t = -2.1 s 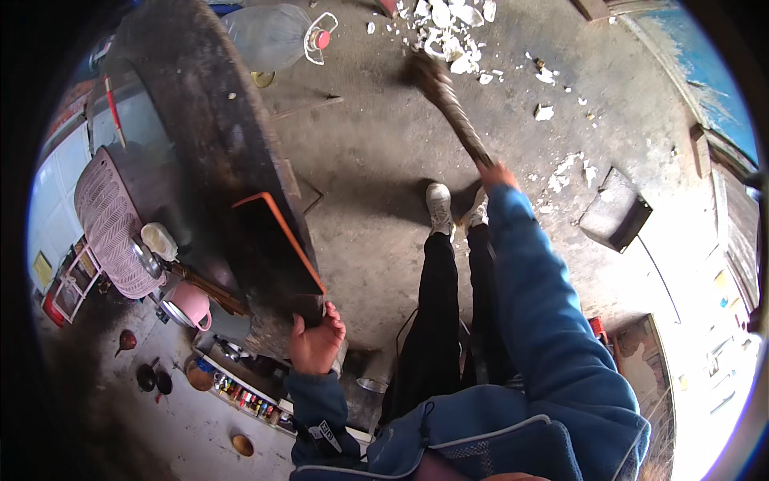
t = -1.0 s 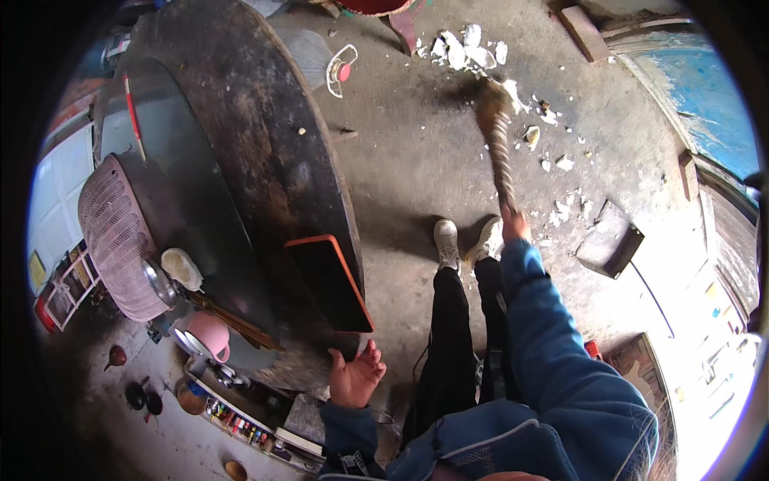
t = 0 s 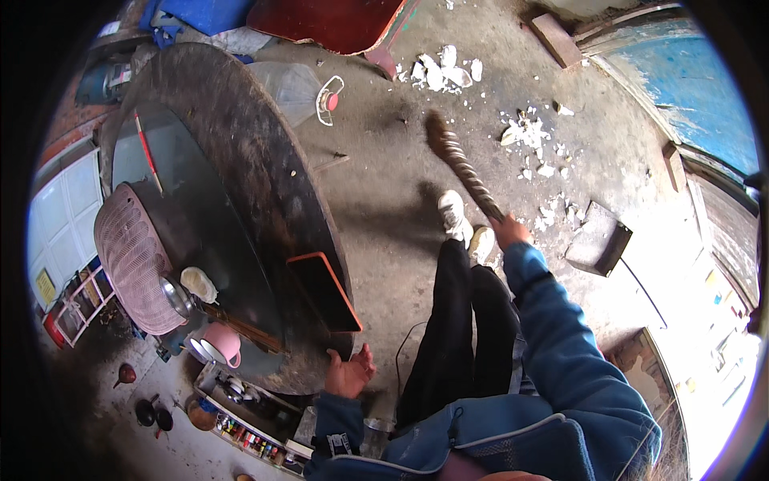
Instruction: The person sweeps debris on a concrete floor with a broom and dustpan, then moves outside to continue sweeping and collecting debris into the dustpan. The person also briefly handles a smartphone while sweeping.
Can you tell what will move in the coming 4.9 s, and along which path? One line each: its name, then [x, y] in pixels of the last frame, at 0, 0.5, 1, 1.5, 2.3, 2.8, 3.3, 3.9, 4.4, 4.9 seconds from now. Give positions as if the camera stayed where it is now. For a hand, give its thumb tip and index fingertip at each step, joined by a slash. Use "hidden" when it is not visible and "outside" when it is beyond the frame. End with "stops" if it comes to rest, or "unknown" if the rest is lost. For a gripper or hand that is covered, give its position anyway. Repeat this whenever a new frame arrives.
straw hand broom: [464, 171] [506, 160] [493, 129] [428, 76] [458, 120] [469, 94] [529, 207] [536, 113] [555, 160] [570, 165]
left hand: [326, 347]/[365, 346] [330, 354]/[368, 352] [333, 355]/[365, 349] [331, 360]/[361, 356] [330, 356]/[359, 352] [334, 354]/[357, 350] [329, 351]/[355, 345] [327, 352]/[347, 347] [326, 348]/[347, 342] [355, 381]/[380, 385]
right hand: [491, 219]/[506, 221] [523, 205]/[536, 215] [511, 175]/[524, 183] [457, 109]/[475, 121] [487, 171]/[497, 176] [489, 132]/[504, 147] [537, 246]/[541, 260] [539, 150]/[547, 164] [558, 204]/[561, 220] [581, 199]/[581, 220]

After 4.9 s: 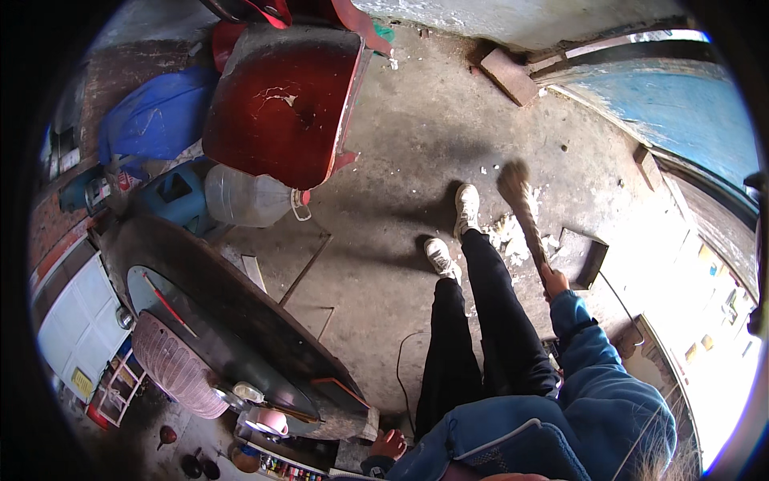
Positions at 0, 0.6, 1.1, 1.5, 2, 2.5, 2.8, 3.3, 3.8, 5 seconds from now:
straw hand broom: [530, 225] [496, 167] [492, 131] [544, 229] [562, 217] [531, 174] [513, 188] [491, 227] [488, 209] [565, 180]
left hand: [375, 428]/[394, 428] [412, 406]/[416, 408] [382, 363]/[386, 363] [372, 317]/[374, 315] [432, 150]/[422, 152] [710, 154]/[694, 158] unknown
right hand: [540, 259]/[543, 274] [515, 196]/[522, 210] [507, 169]/[509, 182] [544, 261]/[542, 277] [549, 249]/[539, 262] [509, 208]/[494, 222] [479, 213]/[460, 223] [452, 240]/[431, 244] [447, 226]/[432, 232] [532, 189]/[520, 198]

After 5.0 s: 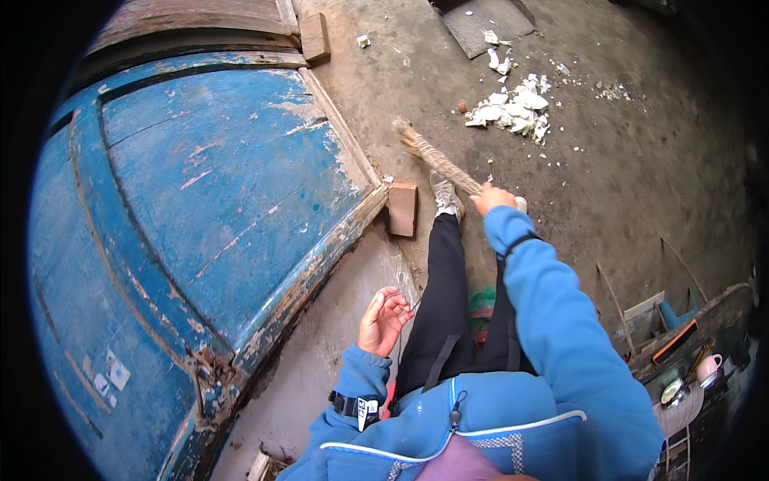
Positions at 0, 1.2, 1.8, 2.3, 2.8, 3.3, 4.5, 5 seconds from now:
straw hand broom: [440, 162] [460, 115] [542, 138] [560, 203] [567, 200] [552, 143] [498, 130] [536, 136]
left hand: [378, 295]/[394, 292] [336, 235]/[348, 232] [344, 232]/[355, 231] [357, 186]/[372, 188] outside outside outside outside
right hand: [475, 198]/[490, 192] [470, 154]/[488, 164] [570, 181]/[583, 181] [549, 256]/[557, 262] [541, 190]/[537, 197] [513, 173]/[523, 183] [468, 99]/[461, 103] [510, 147]/[502, 165]

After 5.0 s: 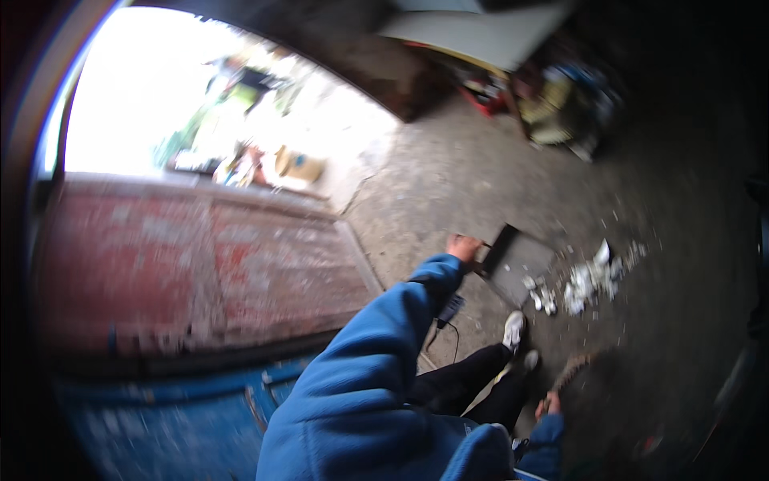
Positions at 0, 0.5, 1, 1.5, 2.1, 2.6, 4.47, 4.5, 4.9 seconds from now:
straw hand broom: [567, 374] [594, 375] [591, 371] [612, 372] [592, 343] [662, 266] [542, 321] [535, 316] [564, 350]
left hand: [479, 265]/[479, 243] [463, 299]/[460, 277] [459, 299]/[456, 278] [470, 255]/[472, 240] [476, 271]/[459, 270] [477, 283]/[460, 283] [486, 278]/[470, 278] [487, 277]/[471, 277] [468, 280]/[452, 278]
right hand: [550, 391]/[545, 406] [577, 401]/[577, 405] [578, 399]/[577, 407] [587, 400]/[586, 407] [568, 376]/[574, 381] [647, 303]/[662, 290] [511, 360]/[533, 354] [503, 360]/[525, 354] [526, 387]/[546, 384]

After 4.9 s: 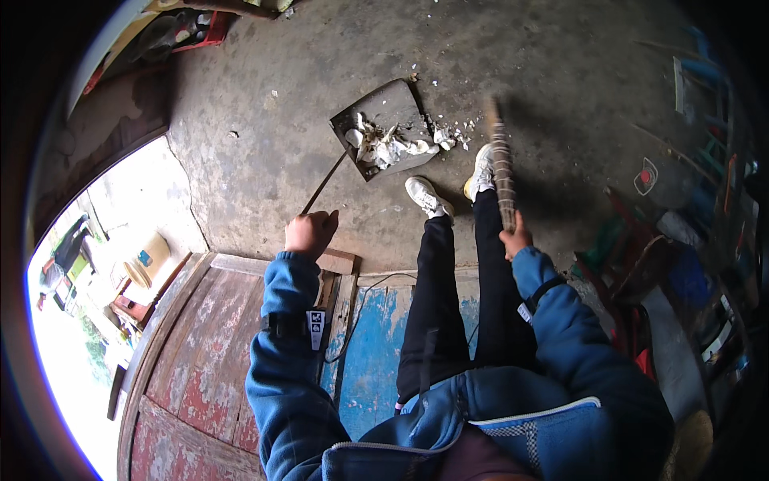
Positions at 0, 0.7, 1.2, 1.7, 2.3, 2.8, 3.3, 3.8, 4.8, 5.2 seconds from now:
straw hand broom: [502, 166] [422, 192] [440, 158] [503, 98] [431, 153] [463, 41] [473, 39] [374, 122] [463, 116] [433, 139]
long-handled metal dustpan: [383, 130] [367, 144] [368, 146] [361, 147] [361, 148] [350, 138] [351, 138] [347, 140] [336, 178] [343, 180]
left hand: [337, 213]/[321, 228] [330, 224]/[317, 237] [325, 223]/[313, 239] [315, 226]/[307, 243] [312, 223]/[307, 241] [300, 225]/[302, 245] [298, 227]/[300, 246] [297, 225]/[300, 244] [296, 261]/[297, 278] [316, 282]/[319, 295]
right hand: [500, 234]/[515, 212] [440, 263]/[452, 236] [431, 223]/[449, 203] [495, 157]/[513, 138] [470, 221]/[473, 187] [477, 103]/[485, 73] [509, 106]/[515, 77] [440, 167]/[427, 133] [474, 185]/[485, 158] [485, 201]/[484, 166]

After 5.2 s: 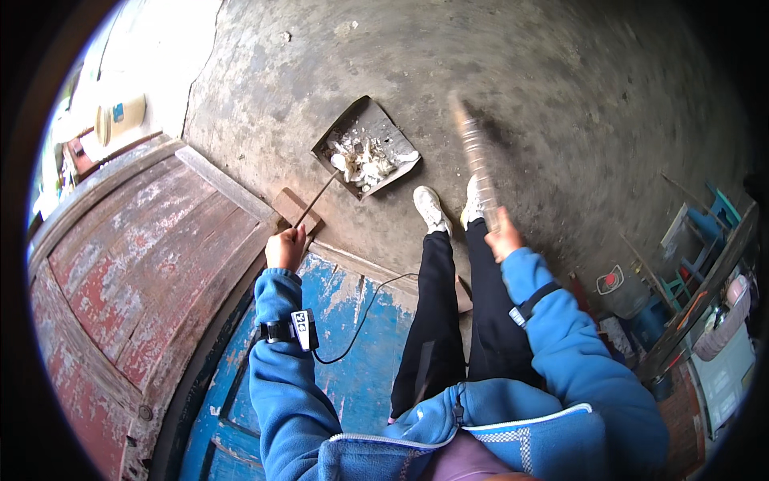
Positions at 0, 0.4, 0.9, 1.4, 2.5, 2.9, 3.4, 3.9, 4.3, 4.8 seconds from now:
straw hand broom: [476, 161] [469, 110] [439, 154] [437, 178] [512, 269] [552, 303] [560, 344] [536, 360] stops
long-handled metal dustpan: [365, 148] [346, 173] [343, 186] [340, 195] [502, 250] [566, 301] [567, 325] [560, 318] [563, 319] [548, 322]
smartphone in orange case: hidden [690, 316] [690, 316] [690, 316] [690, 316] [690, 316] [690, 316] [647, 351] [645, 352] [632, 366]
pile of white debris scraps: [363, 161] [363, 161] [363, 161] [363, 161] [491, 228] [539, 278] [538, 299] [534, 297] [539, 296] [528, 300]
left hand: [304, 225]/[296, 240] [303, 251]/[298, 268] [314, 259]/[313, 273] [321, 252]/[322, 264] [479, 276]/[466, 278] [539, 324]/[534, 317] [594, 312]/[606, 306] [634, 297]/[644, 312] [626, 304]/[644, 306] [593, 323]/[599, 317]
right hand: [490, 234]/[503, 206] [468, 172]/[485, 146] [464, 219]/[471, 188] [495, 251]/[496, 214] [478, 300]/[464, 298] [525, 318]/[519, 315] [544, 348]/[542, 337] [528, 359]/[527, 351] stops

